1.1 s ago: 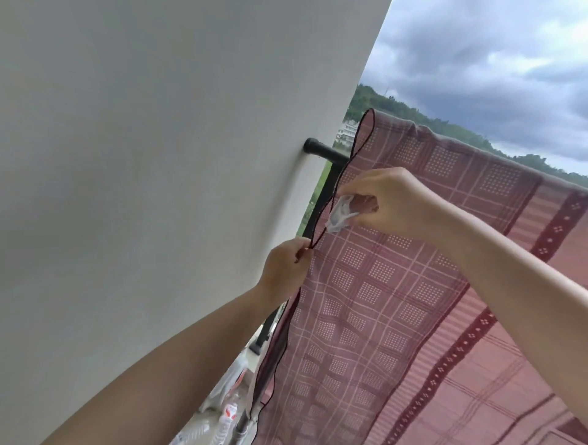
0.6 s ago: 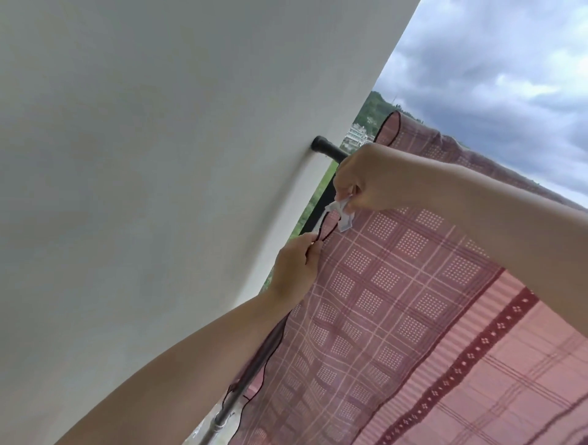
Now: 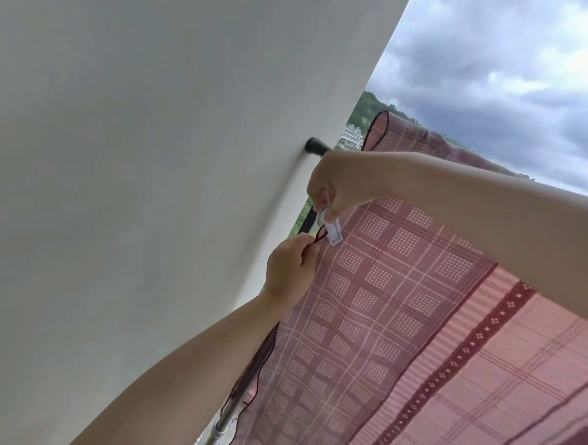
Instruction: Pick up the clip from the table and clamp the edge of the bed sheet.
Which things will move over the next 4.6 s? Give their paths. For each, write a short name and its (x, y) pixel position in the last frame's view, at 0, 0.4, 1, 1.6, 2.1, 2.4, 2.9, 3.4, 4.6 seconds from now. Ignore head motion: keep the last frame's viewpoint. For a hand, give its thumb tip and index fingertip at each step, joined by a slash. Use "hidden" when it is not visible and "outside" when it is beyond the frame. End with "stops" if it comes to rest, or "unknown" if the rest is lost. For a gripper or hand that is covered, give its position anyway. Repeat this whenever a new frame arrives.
translucent white plastic clip: hidden hidden (248, 311) (210, 389) (224, 376) (230, 379) (224, 392) (226, 377) (264, 348)
pink patterned bed sheet: (423, 312) (419, 311) (406, 327) (353, 373) (368, 361) (370, 364) (364, 363) (364, 354) (365, 359)
left hand: (313, 238)/(315, 247) (311, 237)/(316, 245) (228, 294)/(238, 297) (202, 389)/(201, 387) (215, 374)/(219, 372) (220, 378)/(222, 373) (211, 388)/(213, 381) (215, 378)/(216, 367) (253, 360)/(248, 349)
right hand: (318, 217)/(317, 213) (321, 216)/(305, 202) (306, 298)/(296, 302) (273, 348)/(266, 348) (286, 347)/(268, 345) (289, 356)/(278, 357) (292, 350)/(283, 347) (309, 341)/(301, 340) (285, 313)/(277, 322)

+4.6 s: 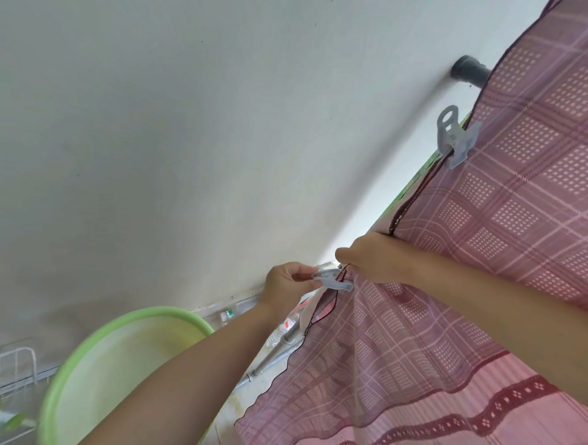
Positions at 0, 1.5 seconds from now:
pink patterned bed sheet: (450, 335) outside
left hand: (317, 285)/(315, 274) outside
right hand: (361, 251)/(351, 257) outside

